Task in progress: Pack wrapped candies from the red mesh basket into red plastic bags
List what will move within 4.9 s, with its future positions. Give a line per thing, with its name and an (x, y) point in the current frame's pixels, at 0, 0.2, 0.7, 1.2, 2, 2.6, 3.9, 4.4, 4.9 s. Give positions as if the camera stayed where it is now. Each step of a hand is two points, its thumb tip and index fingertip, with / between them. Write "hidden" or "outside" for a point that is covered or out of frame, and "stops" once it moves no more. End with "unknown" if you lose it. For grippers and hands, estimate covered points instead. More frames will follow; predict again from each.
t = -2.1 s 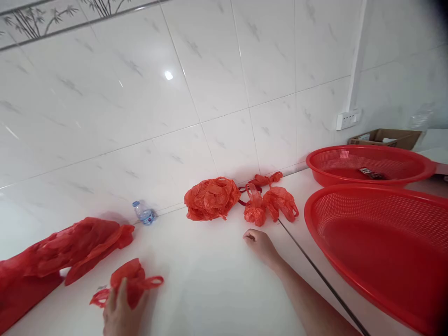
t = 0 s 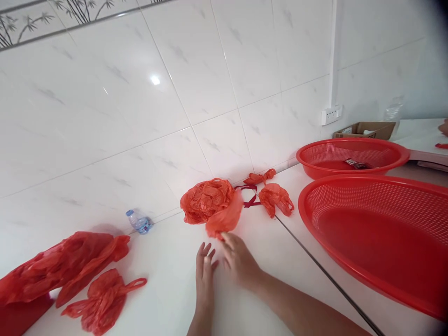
empty thin red plastic bag: (225, 217) (215, 247) (212, 248) (207, 244) (227, 245) (230, 263) (226, 260) (225, 266) (235, 262)
left hand: (206, 256)/(207, 244) (200, 257)/(212, 260) (200, 258)/(197, 252) (200, 258)/(196, 248) (202, 257)/(204, 265) (222, 268)/(209, 246) (215, 273)/(212, 264) (221, 281)/(215, 270) (213, 267)/(214, 258)
right hand: (226, 257)/(215, 240) (209, 292)/(203, 296) (237, 243)/(231, 249) (245, 232)/(241, 231) (250, 231)/(250, 230) (243, 239)/(246, 239) (243, 251)/(242, 250) (239, 242)/(243, 252) (245, 238)/(251, 244)

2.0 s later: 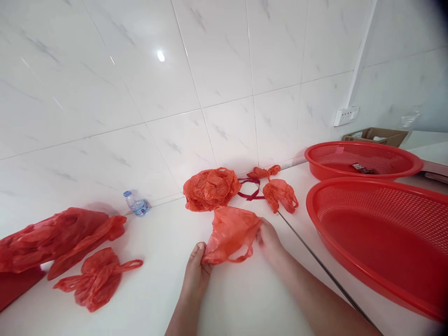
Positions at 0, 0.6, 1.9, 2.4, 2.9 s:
empty thin red plastic bag: (231, 234) (233, 252) (229, 249) (227, 254) (237, 251)
left hand: (204, 244)/(205, 251) (224, 256)/(212, 234) (218, 261)/(215, 252) (221, 268)/(215, 257) (215, 255)/(216, 246)
right hand: (254, 223)/(253, 222) (247, 230)/(249, 230) (244, 242)/(243, 241) (243, 232)/(245, 243) (247, 230)/(252, 235)

